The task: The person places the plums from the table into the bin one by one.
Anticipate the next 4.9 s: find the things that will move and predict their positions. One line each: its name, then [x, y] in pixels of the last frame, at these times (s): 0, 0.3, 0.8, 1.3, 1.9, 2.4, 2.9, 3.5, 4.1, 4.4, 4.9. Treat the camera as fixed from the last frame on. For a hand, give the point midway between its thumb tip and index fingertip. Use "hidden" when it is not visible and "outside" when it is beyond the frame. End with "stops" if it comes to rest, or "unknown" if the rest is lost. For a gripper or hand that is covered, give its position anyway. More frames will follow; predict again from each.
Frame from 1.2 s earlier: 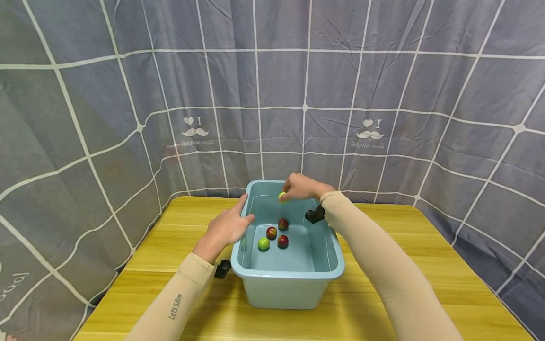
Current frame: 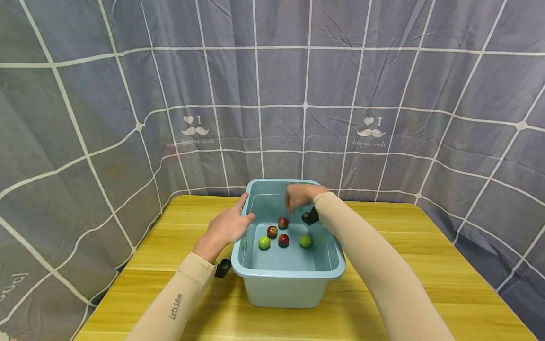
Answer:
right hand: [285, 211] [283, 209] [291, 209] [302, 206] [322, 203] [341, 200] [354, 204] [361, 212] [365, 223] [366, 229] [364, 231]

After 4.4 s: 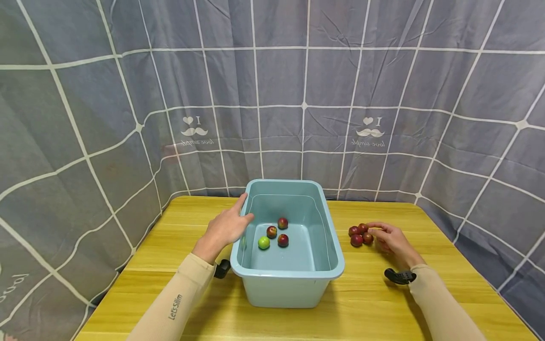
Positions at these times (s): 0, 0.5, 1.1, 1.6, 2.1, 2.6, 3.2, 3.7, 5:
red plum: [368, 239] [368, 239] [368, 239] [368, 238] [368, 239] [368, 239] [368, 238] [370, 238] [363, 214]
right hand: [366, 229] [364, 231] [362, 233] [365, 237] [365, 238] [365, 237] [366, 236] [369, 236] [362, 213]

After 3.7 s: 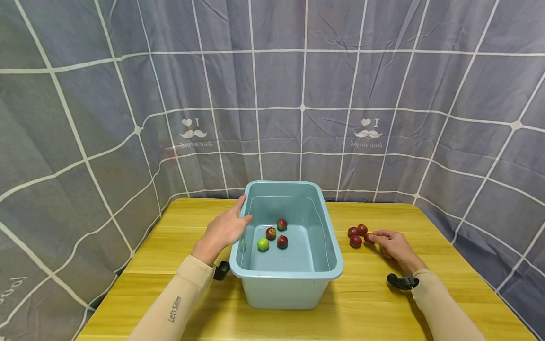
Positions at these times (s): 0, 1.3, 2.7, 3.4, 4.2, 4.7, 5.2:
red plum: [369, 239] [361, 215] [331, 200] [308, 191] [292, 195] [292, 202] [295, 207]
right hand: [368, 237] [360, 214] [330, 198] [304, 190] [287, 196] [286, 204] [290, 209]

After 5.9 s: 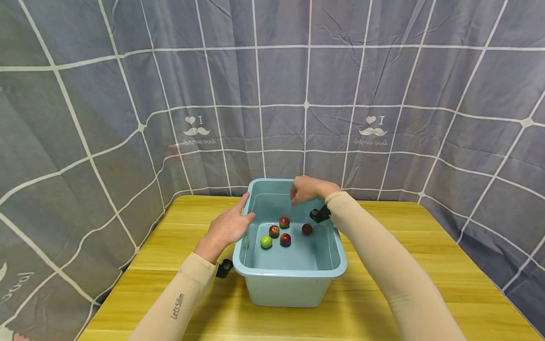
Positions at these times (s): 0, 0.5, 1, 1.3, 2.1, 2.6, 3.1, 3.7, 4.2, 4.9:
right hand: [289, 203] [292, 199] [311, 198] [323, 199] [343, 203] [350, 210] [355, 216] [362, 220] [362, 222] [361, 224]

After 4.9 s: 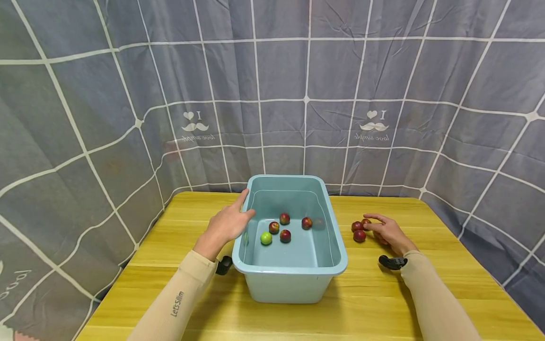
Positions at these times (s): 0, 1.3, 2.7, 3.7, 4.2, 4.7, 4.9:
red plum: [366, 224] [367, 225] [368, 214] [352, 196] [342, 190] [331, 188] [327, 187]
right hand: [362, 221] [362, 223] [364, 214] [348, 195] [336, 192] [327, 188] [322, 188]

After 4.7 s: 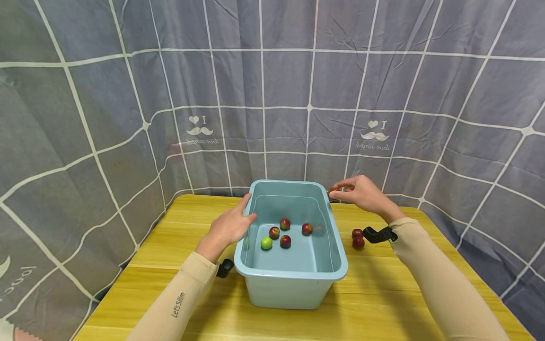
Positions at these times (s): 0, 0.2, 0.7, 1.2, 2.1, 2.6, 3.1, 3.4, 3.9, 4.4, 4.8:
red plum: [333, 194] [329, 192] [314, 191] [302, 195] [298, 208] [297, 235] stops
right hand: [328, 194] [323, 193] [308, 195] [295, 200] [292, 213] [291, 214] [292, 209] [296, 208] [311, 206] [322, 204] [329, 208]

